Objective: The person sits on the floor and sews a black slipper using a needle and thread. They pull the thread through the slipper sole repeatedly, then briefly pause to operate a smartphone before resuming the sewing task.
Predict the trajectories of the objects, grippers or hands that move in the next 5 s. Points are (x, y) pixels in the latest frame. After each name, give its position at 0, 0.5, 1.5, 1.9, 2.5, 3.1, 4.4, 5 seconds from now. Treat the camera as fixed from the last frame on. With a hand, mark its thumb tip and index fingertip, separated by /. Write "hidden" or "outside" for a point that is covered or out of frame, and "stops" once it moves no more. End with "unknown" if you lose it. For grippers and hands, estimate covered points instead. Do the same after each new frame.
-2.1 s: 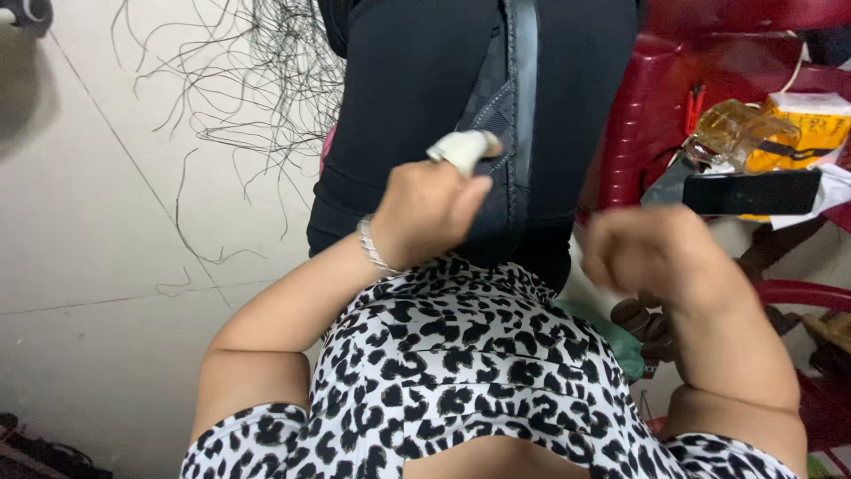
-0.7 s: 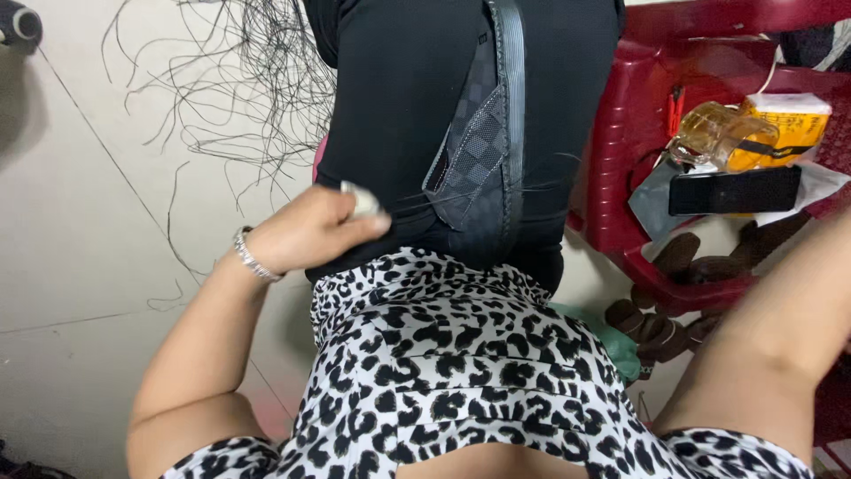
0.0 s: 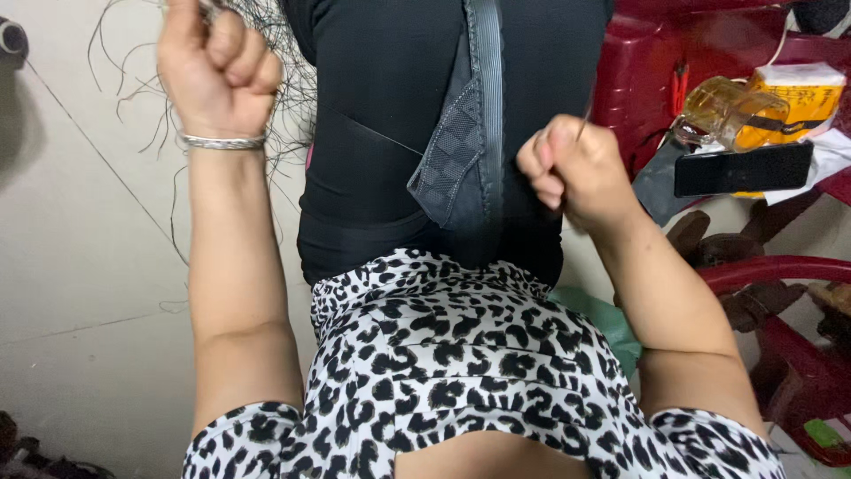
black checkered slipper: (465, 130) (465, 130) (489, 107) (487, 93) (477, 89) (532, 79) (558, 100) (560, 103)
wooden-handled awl: (582, 130) (660, 153) (541, 165) (518, 163) (512, 163) (577, 174) stops
black sewing thread: (383, 136) (366, 150) hidden hidden hidden hidden hidden hidden
left hand: outside/(201, 51) (228, 128)/(256, 155) (488, 144)/(447, 129) (487, 137)/(449, 131) (501, 169)/(479, 186) (503, 174)/(486, 163) (509, 166)/(496, 159) (509, 164)/(494, 160)
right hand: (552, 132)/(545, 165) (609, 131)/(612, 103) (560, 190)/(540, 158) (559, 180)/(516, 156) (512, 165)/(516, 147) (733, 110)/(771, 94) (709, 165)/(758, 191) (692, 135)/(682, 138)

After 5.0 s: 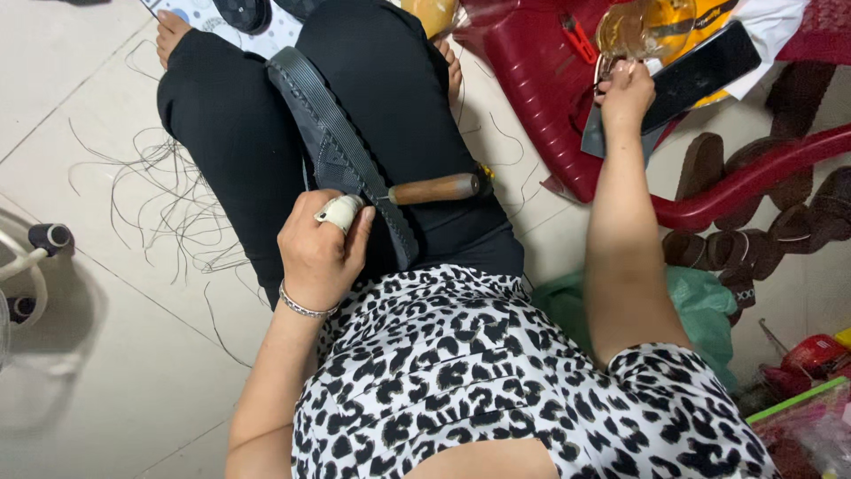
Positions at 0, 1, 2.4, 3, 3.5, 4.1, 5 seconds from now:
black smartphone: (694, 75) (694, 69) (674, 79) stops
right hand: (622, 62)/(615, 69) (667, 59)/(707, 102) (649, 114)/(685, 101) (659, 110)/(691, 103) (707, 80)/(689, 109) (662, 107)/(681, 101) (657, 99)/(673, 105)

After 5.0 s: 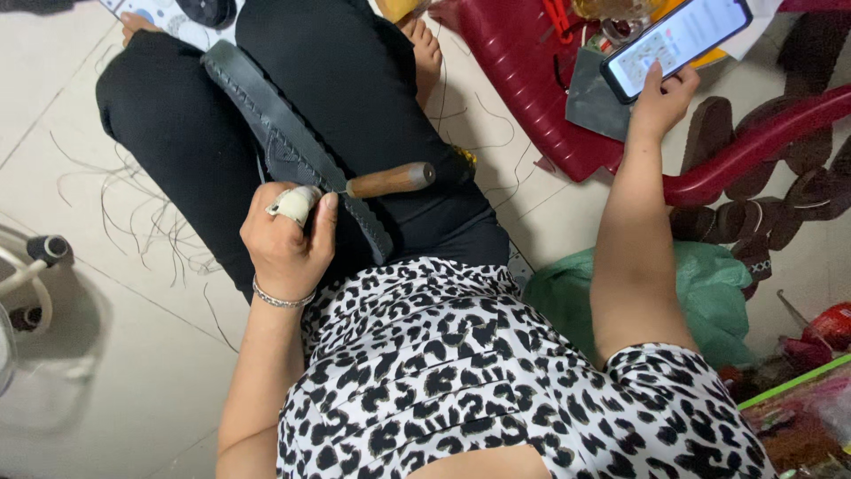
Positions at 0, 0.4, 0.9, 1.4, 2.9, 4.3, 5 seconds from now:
right hand: (660, 62)/(677, 67) (647, 63)/(680, 63) (654, 61)/(679, 62) (667, 64)/(679, 64) (659, 66)/(682, 65) (662, 75)/(692, 67) (638, 88)/(667, 68)

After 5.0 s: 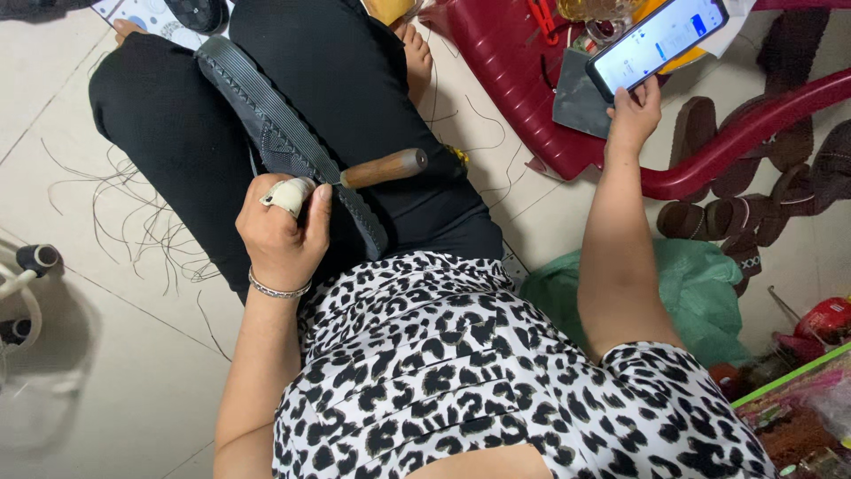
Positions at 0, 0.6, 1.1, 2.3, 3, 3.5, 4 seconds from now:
right hand: (624, 89)/(651, 69) (622, 84)/(646, 70) (625, 86)/(648, 71) (643, 73)/(649, 71) (617, 87)/(651, 66) (658, 80)/(669, 71) (653, 74)/(659, 55)

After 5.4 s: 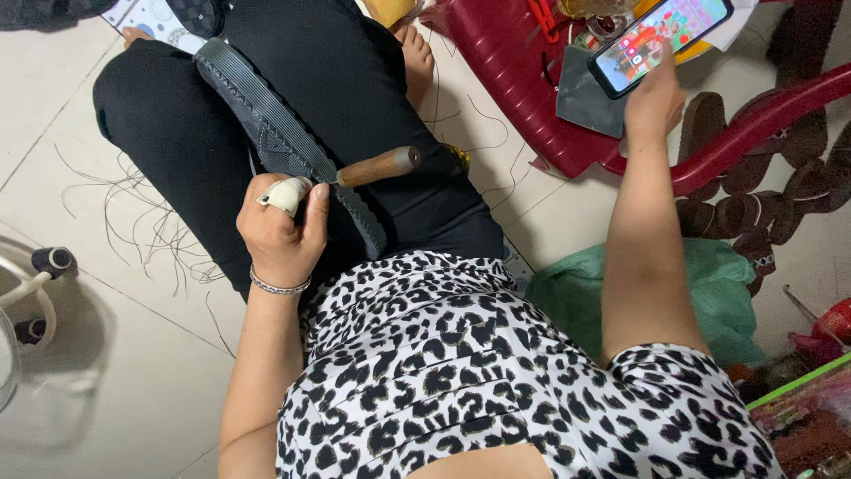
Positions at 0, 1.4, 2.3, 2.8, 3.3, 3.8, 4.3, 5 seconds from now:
black sewing thread: hidden hidden (316, 196) (252, 208) (247, 218) (277, 215) (326, 202) hidden
left hand: (317, 183)/(308, 193) (319, 181)/(306, 194) (299, 204)/(293, 209) (191, 213)/(182, 226) (142, 218)/(125, 212) (198, 216)/(190, 225) (293, 213)/(263, 204) (11, 290)/(50, 302)
right hand: (660, 68)/(672, 38) (629, 90)/(640, 64) (637, 105)/(647, 79) (620, 115)/(617, 85) (635, 103)/(638, 79) (631, 108)/(633, 84) (660, 83)/(678, 52) (663, 68)/(696, 40)

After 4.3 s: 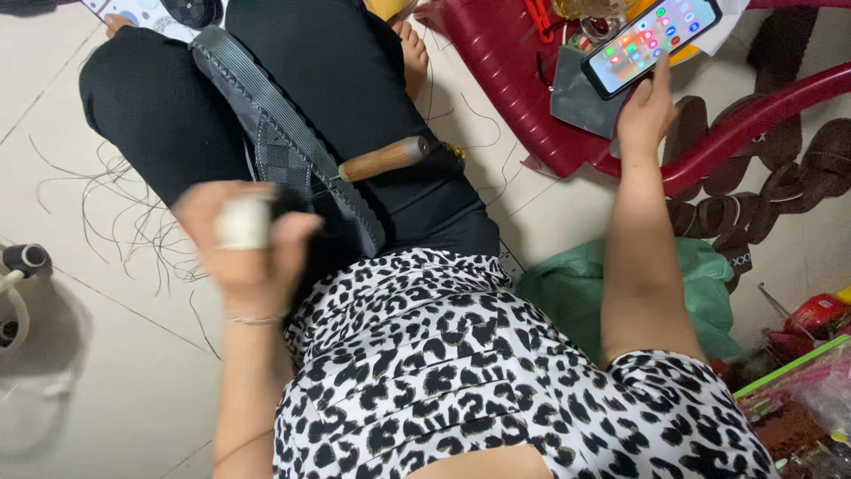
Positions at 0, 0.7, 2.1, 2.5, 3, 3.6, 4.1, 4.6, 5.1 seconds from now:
black smartphone: (652, 41) (652, 41) (652, 41) (652, 41) (652, 41) (652, 41) (652, 41) (641, 38) (561, 63)
black sewing thread: (319, 194) hidden hidden (245, 198) (237, 202) (239, 202) (235, 201) (263, 196) (218, 208)
left hand: (285, 205)/(253, 195) outside/(22, 296) (328, 203)/(293, 182) (178, 204)/(165, 214) (176, 201)/(169, 212) (180, 199)/(166, 209) (180, 201)/(161, 208) (187, 192)/(187, 185) (320, 192)/(322, 217)
right hand: (649, 83)/(667, 53) (651, 68)/(684, 42) (666, 69)/(697, 43) (660, 57)/(688, 25) (664, 36)/outside (699, 53)/(720, 26) (703, 40)/(718, 11) (681, 3)/outside (417, 120)/(394, 88)

